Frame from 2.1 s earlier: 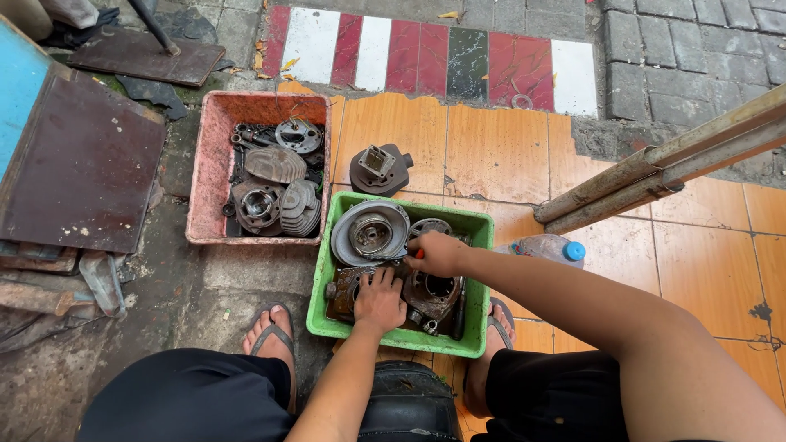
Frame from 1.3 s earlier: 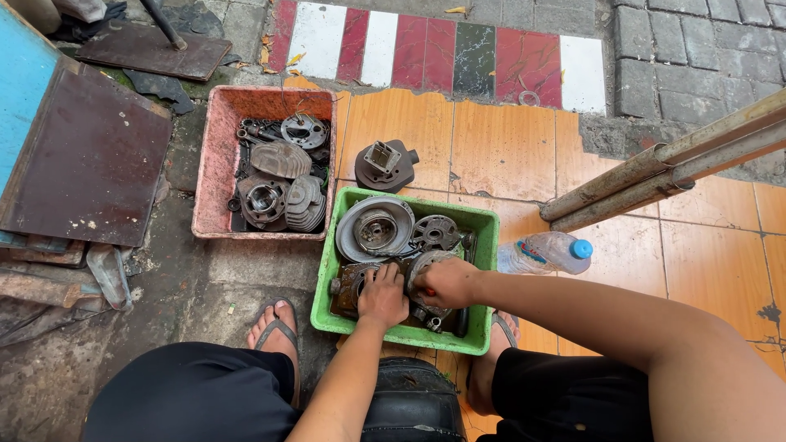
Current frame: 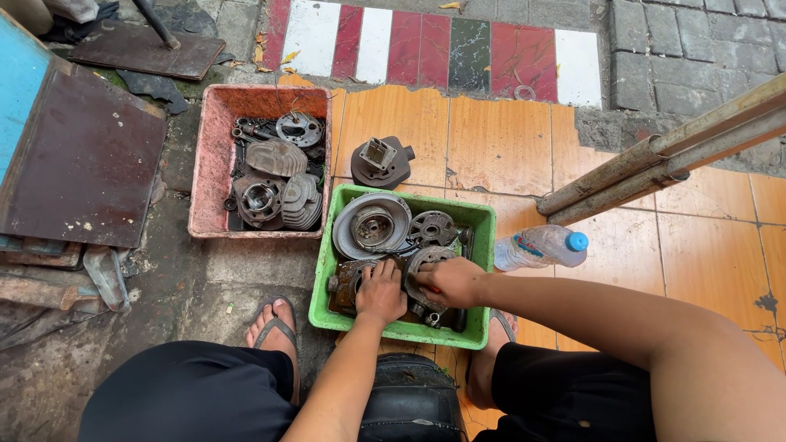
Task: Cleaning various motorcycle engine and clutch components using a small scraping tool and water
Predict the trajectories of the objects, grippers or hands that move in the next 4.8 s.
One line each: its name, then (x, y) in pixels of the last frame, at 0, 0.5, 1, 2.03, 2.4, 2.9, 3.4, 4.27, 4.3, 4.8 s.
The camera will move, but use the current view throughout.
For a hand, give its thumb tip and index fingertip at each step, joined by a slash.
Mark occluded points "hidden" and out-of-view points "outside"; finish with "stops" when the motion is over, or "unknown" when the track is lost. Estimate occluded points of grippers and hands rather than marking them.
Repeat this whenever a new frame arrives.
small orange-handled brush: (424, 286) (431, 301) (435, 304) (469, 257) (472, 250) (483, 270) (484, 289) (489, 288) (489, 286) (453, 242)
right hand: (422, 292)/(427, 288) (437, 311)/(435, 303) (443, 316)/(443, 308) (461, 262)/(463, 261) (464, 254)/(468, 258) (476, 270)/(478, 272) (477, 288)/(479, 289) (482, 284)/(481, 287) (483, 284)/(482, 286) (442, 246)/(441, 240)

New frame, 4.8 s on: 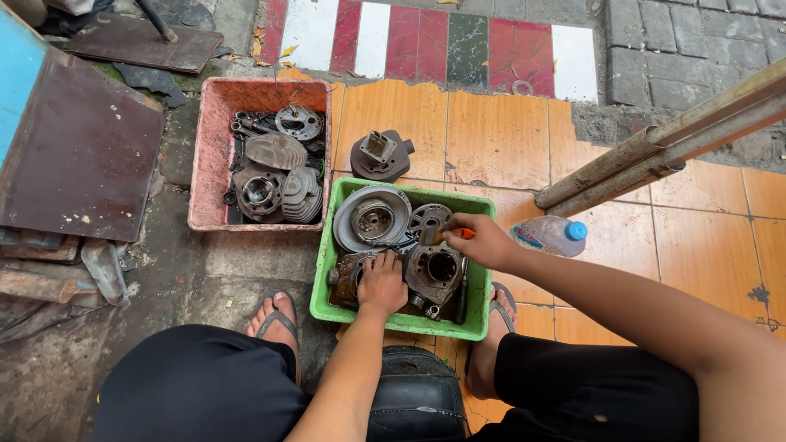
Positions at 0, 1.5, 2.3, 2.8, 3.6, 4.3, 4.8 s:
small orange-handled brush: (454, 233) (422, 256) (442, 225) (439, 226) (429, 263) (428, 266) (440, 243)
right hand: (444, 236)/(443, 231) (416, 260)/(418, 258) (432, 220)/(440, 230) (430, 229)/(438, 236) (423, 270)/(425, 267) (423, 272)/(425, 267) (431, 250)/(432, 249)

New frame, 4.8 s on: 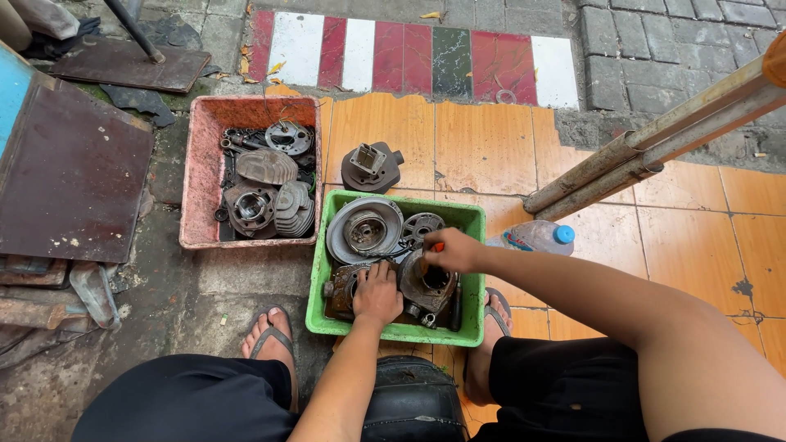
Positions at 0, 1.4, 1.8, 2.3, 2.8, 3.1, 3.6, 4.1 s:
small orange-handled brush: (432, 252) (447, 242) (438, 257) (439, 257) (446, 250) (438, 239) (452, 246) (474, 264)
left hand: (399, 294)/(391, 282) (400, 294)/(391, 279) (399, 293)/(391, 280) (400, 294)/(391, 281) (408, 300)/(396, 275) (431, 306)/(398, 270) (427, 310)/(408, 259) (425, 313)/(407, 260)
right hand: (424, 259)/(425, 258) (444, 246)/(446, 249) (435, 262)/(432, 262) (434, 261)/(432, 262) (439, 252)/(437, 252) (434, 245)/(431, 242) (444, 246)/(449, 249) (467, 265)/(467, 270)

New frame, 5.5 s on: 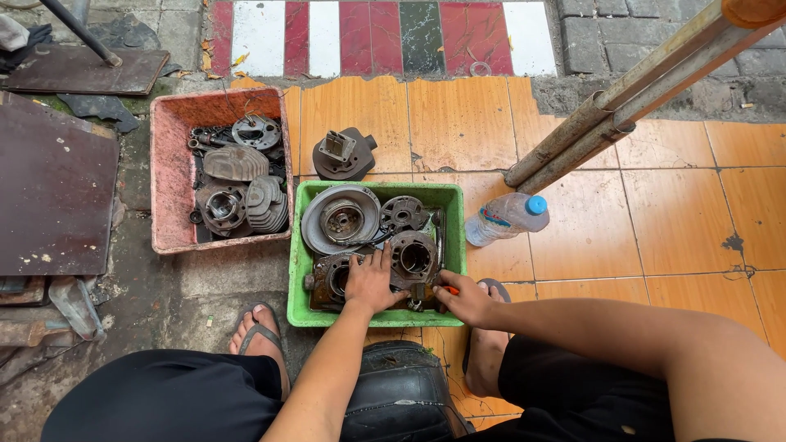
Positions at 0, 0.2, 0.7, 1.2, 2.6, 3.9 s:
small orange-handled brush: (445, 289) (456, 273) (460, 264) (452, 277) (449, 238) (446, 234)
right hand: (434, 289)/(434, 294) (449, 271)/(449, 273) (453, 262)/(451, 265) (444, 278)/(449, 278) (444, 246)/(445, 248) (443, 237)/(441, 239)

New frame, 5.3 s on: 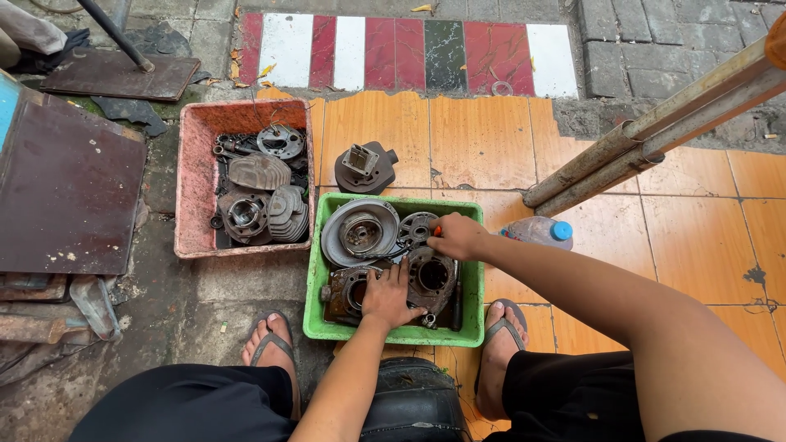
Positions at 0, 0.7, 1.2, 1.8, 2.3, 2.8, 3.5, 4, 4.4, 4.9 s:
small orange-handled brush: (436, 233) (432, 240) (409, 258) (420, 247) (415, 249) (410, 259) (417, 255) (417, 252) (425, 244) (415, 247)
left hand: (425, 312)/(405, 259) (427, 312)/(405, 261) (427, 313)/(397, 277) stops
right hand: (433, 237)/(433, 245) (425, 241)/(420, 233) (404, 264)/(402, 264) (417, 252)/(416, 252) (410, 256)/(409, 255) (404, 268)/(404, 269) (415, 263)/(416, 264) (416, 257)/(417, 257) (422, 248)/(420, 253) (413, 253)/(411, 253)

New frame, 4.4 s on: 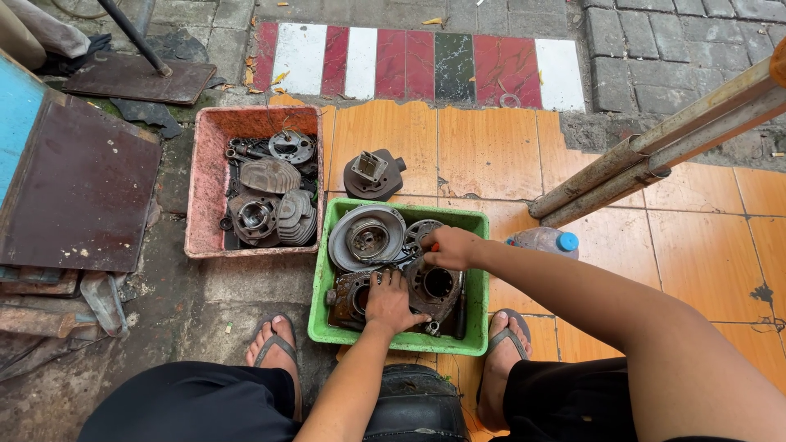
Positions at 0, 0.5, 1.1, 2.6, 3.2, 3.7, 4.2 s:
small orange-handled brush: (431, 250) (420, 253) (424, 250) (453, 251) stops
right hand: (427, 254)/(426, 259) (418, 259)/(417, 259) (416, 256)/(416, 260) (447, 253)/(439, 247) (447, 248)/(443, 249) (449, 252)/(439, 246) (445, 251)/(442, 254)

